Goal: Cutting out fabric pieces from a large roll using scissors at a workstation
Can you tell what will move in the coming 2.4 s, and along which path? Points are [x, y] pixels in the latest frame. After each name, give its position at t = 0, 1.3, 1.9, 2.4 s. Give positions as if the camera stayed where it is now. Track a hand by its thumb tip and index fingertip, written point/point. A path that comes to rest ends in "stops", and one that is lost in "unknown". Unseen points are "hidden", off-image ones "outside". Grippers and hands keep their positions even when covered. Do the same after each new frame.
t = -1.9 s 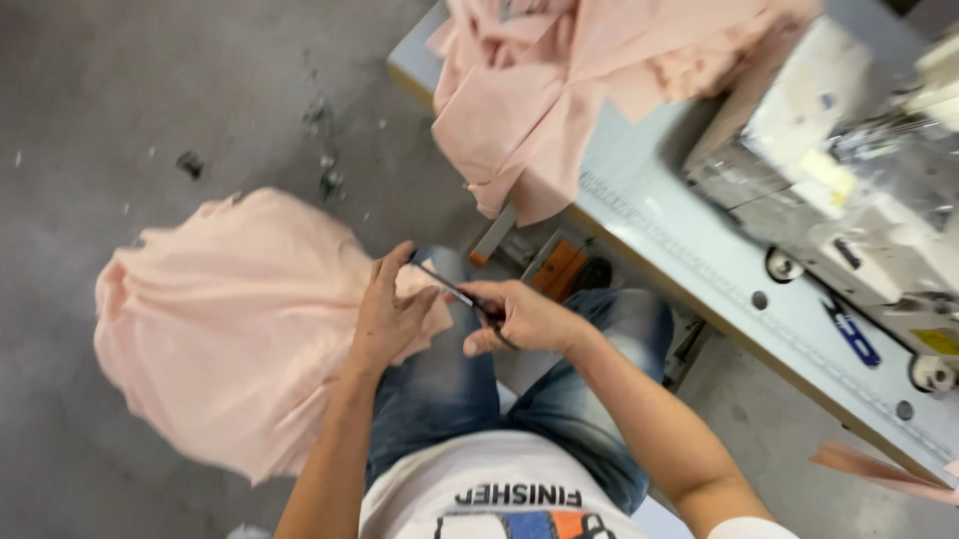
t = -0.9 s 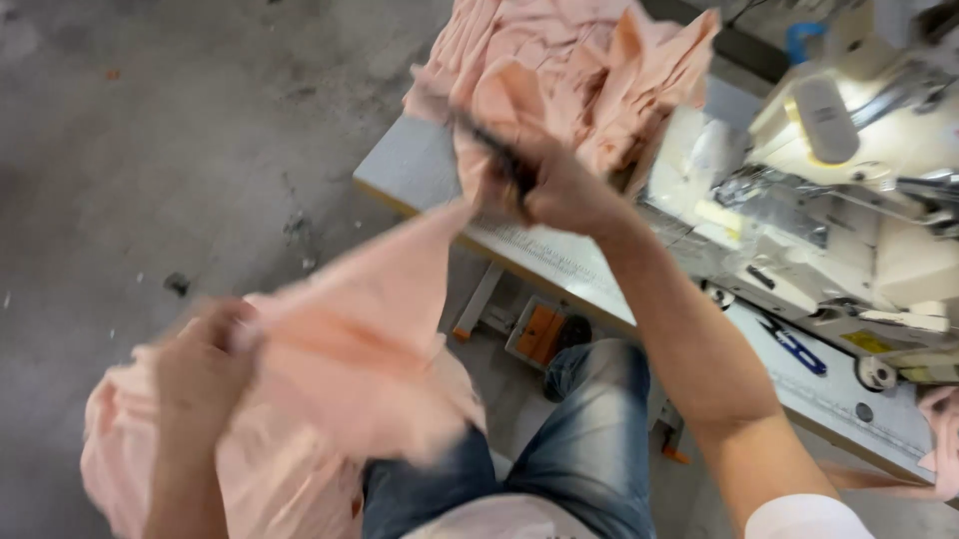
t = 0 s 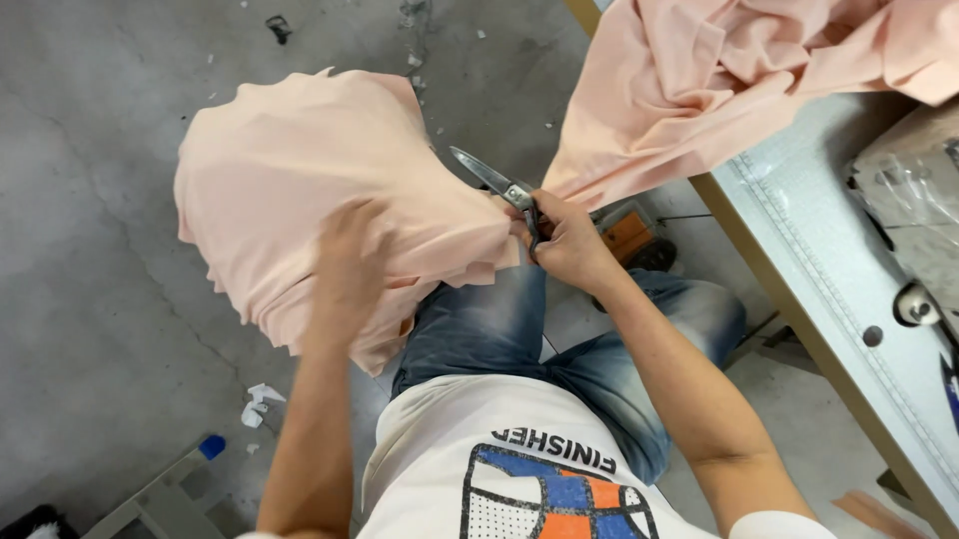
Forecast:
black-handled metal scissors: [517, 199] [662, 152] [814, 27] [786, 66]
pink fabric piece: [322, 202] [374, 174] stops
pink fabric piece: [667, 97] [704, 49] [534, 185] [247, 51]
left hand: [394, 237]/[393, 217] [572, 178]/[582, 165] [457, 134]/[468, 102] unknown
right hand: [509, 226]/[512, 214] [632, 197]/[651, 130] [798, 110]/[784, 112] [665, 69]/[681, 64]

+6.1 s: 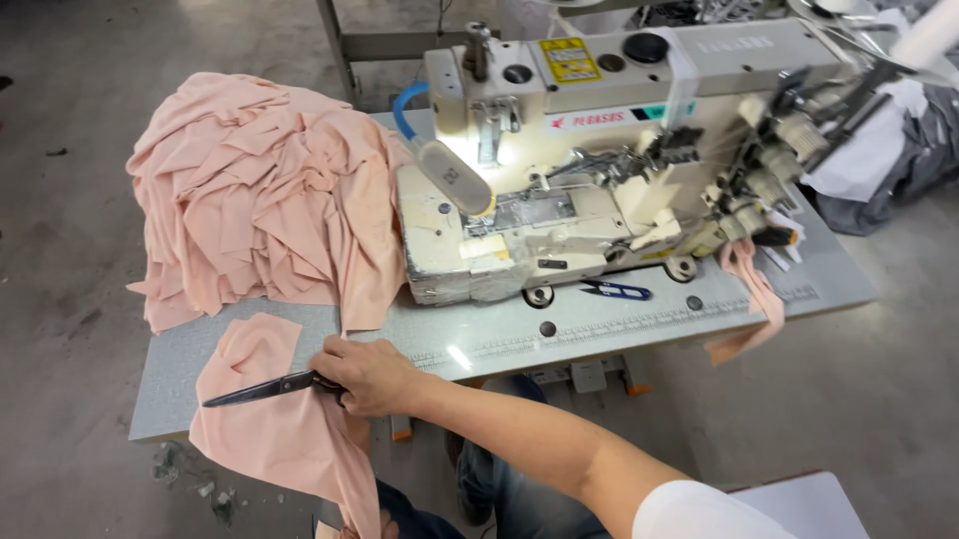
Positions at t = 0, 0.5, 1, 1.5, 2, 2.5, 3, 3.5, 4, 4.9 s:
black-handled metal scissors: [297, 382] [307, 392] [315, 382] [310, 385] [309, 383] [307, 387] [317, 349] [316, 368] [214, 522] [395, 524]
pink fabric piece: [285, 419] [273, 372] [280, 412] [283, 414] [287, 418] [287, 433] [247, 533] outside outside outside
right hand: [347, 394]/[322, 373] [342, 391]/[320, 375] [369, 378]/[321, 369] [366, 382]/[326, 373] [361, 380]/[328, 371] [361, 385]/[332, 374] [329, 373]/[345, 367] [330, 409]/[328, 405] outside outside/[374, 523]

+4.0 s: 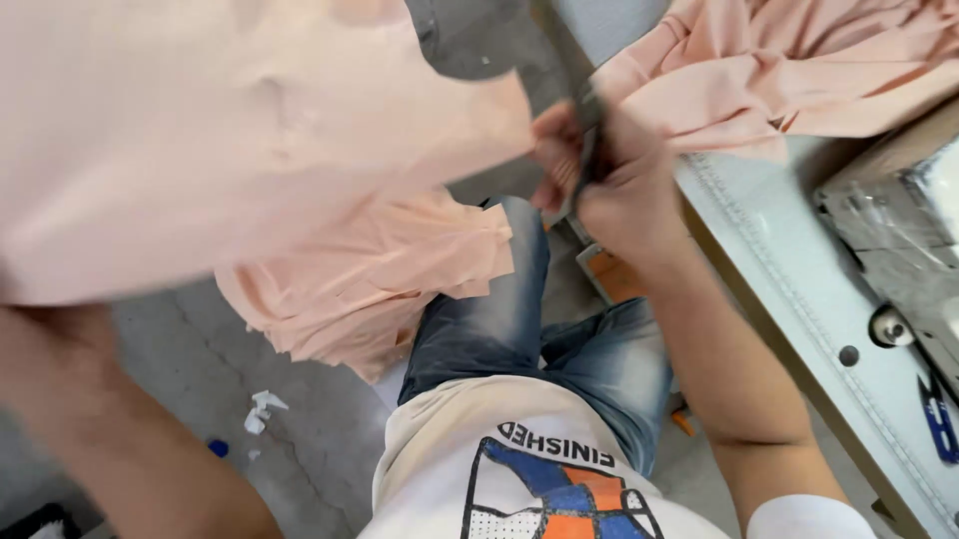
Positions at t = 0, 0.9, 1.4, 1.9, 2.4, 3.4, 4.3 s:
black-handled metal scissors: [587, 120] [569, 275] [517, 253] [639, 247] [702, 172] [512, 211] [535, 261]
pink fabric piece: [240, 135] [329, 210] [346, 212] [339, 227] [339, 227] hidden hidden
pink fabric piece: [704, 82] [704, 82] [704, 82] [701, 117] [520, 217] [332, 215] [355, 212]
pink fabric piece: hidden hidden hidden hidden [823, 94] [660, 142] [655, 126]
left hand: outside [496, 233]/[492, 235] [496, 238]/[495, 240] [605, 137]/[623, 166] [435, 151]/[431, 144] [370, 239]/[332, 216] [499, 232]/[497, 221]
right hand: [537, 143]/[541, 129] [552, 320]/[555, 254] [502, 297]/[503, 246] [605, 296]/[612, 243] [660, 212]/[672, 199] [502, 240]/[502, 227] [511, 305]/[511, 246]

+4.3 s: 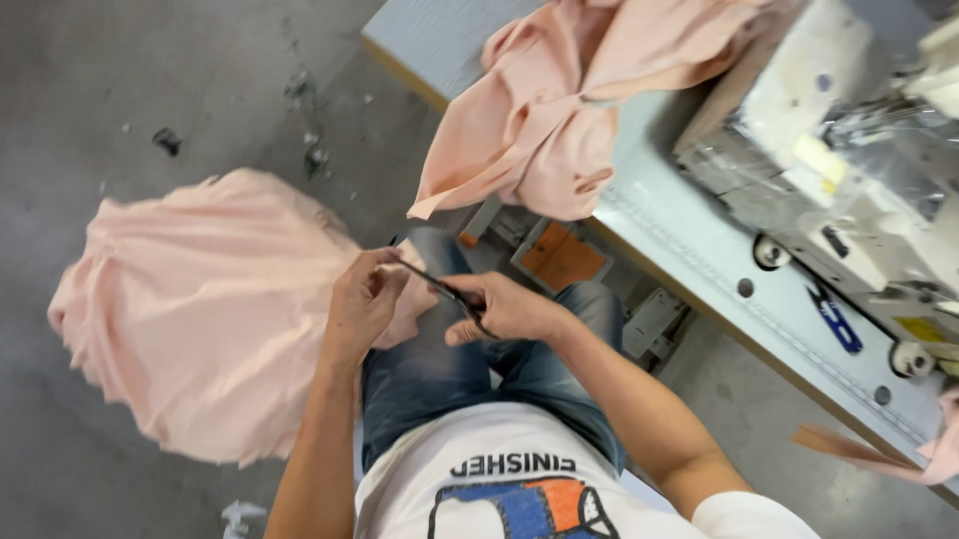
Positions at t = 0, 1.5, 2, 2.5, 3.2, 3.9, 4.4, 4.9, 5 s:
black-handled metal scissors: [448, 290] [406, 186] [412, 236] [427, 240] [454, 293] [529, 158] [631, 86] [422, 184] [394, 230]
pink fabric piece: [517, 135] [218, 249] [261, 275] [264, 261] [256, 261] [196, 329] stops
pink fabric piece: hidden [542, 59] [503, 95] [512, 98] [510, 104] [517, 100] [447, 189] [81, 309] [127, 322]
pink fabric piece: hidden hidden hidden hidden hidden hidden hidden [498, 104] [476, 128]
right hand: [437, 340]/[423, 283] [441, 222]/[425, 216] [448, 279]/[427, 263] [444, 286]/[424, 242] [454, 337]/[418, 292] [513, 204]/[511, 164] [599, 146]/[609, 125] [407, 208]/[398, 204] [411, 254]/[395, 248]

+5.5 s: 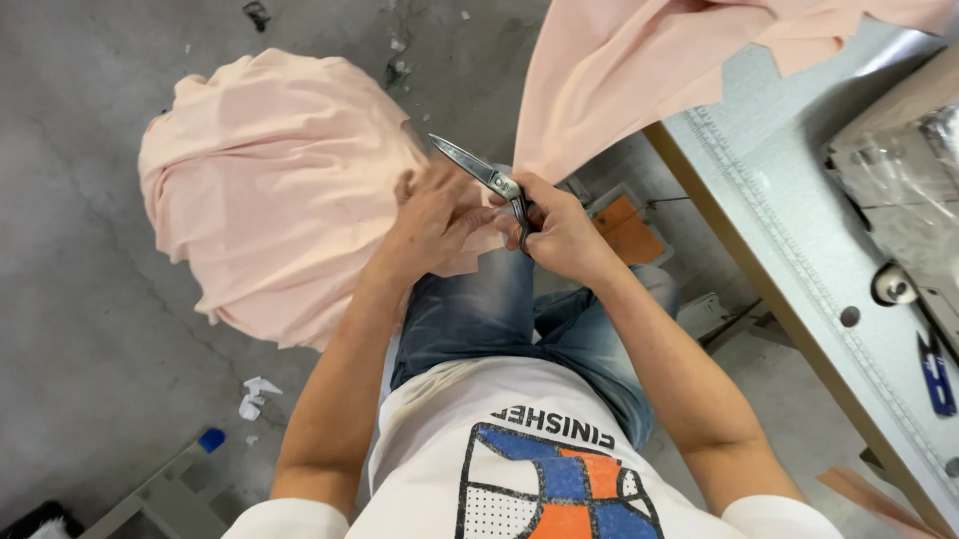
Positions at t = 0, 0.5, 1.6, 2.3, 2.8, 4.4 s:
black-handled metal scissors: [503, 186] [511, 233] [685, 22] [629, 57] [547, 86] [549, 204]
pink fabric piece: [285, 195] [290, 200] [334, 310] [334, 310] [334, 310] hidden
pink fabric piece: [622, 67] [617, 56] [375, 90] [243, 183] [192, 176] [302, 207]
pink fabric piece: hidden hidden outside outside [647, 19] [654, 8]
left hand: [482, 207]/[467, 173] [483, 214]/[476, 219] [221, 80]/[168, 42] outside outside [528, 207]/[493, 130]
right hand: [496, 226]/[497, 190] [505, 279]/[491, 222] [673, 95]/[663, 52] [598, 102]/[592, 90] [502, 132]/[508, 137] [528, 255]/[524, 196]

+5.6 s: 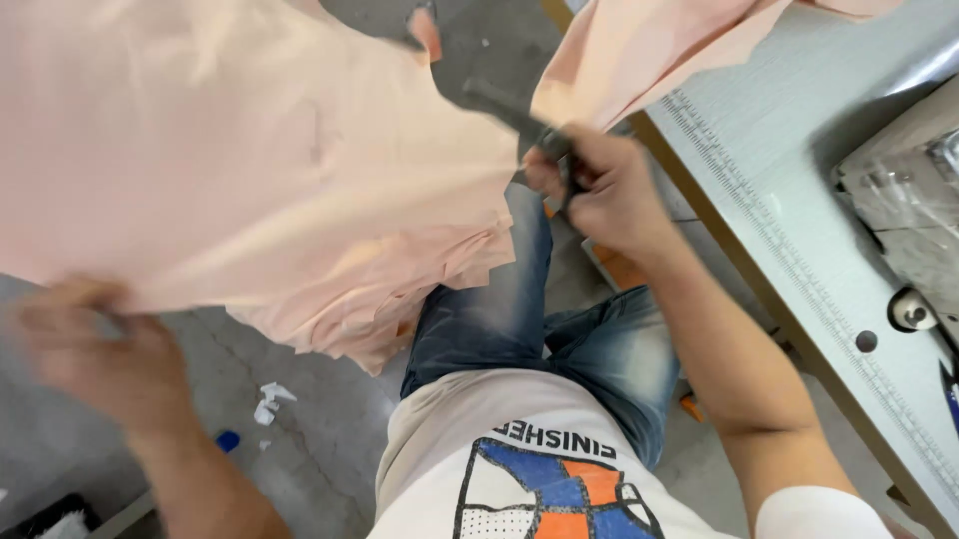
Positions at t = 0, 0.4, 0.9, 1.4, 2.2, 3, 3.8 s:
black-handled metal scissors: [548, 142] [519, 195] [549, 256] [573, 228] outside [510, 205] [522, 235]
pink fabric piece: [255, 150] [319, 204] [305, 201] [309, 205] [309, 205] hidden hidden
pink fabric piece: [644, 52] [627, 82] [663, 44] [663, 44] [504, 73] [322, 205] [325, 201]
pink fabric piece: hidden hidden hidden hidden outside [610, 93] [620, 69]
left hand: [143, 332]/[152, 299] [384, 241]/[378, 209] [499, 212]/[496, 218] [537, 177]/[506, 147] [336, 4]/outside [327, 244]/[258, 224] [492, 224]/[491, 223]
right hand: [536, 166]/[534, 164] [509, 220]/[513, 207] [537, 293]/[521, 237] [546, 268]/[547, 220] [712, 64]/[711, 40] [507, 225]/[509, 217] [508, 281]/[502, 220]

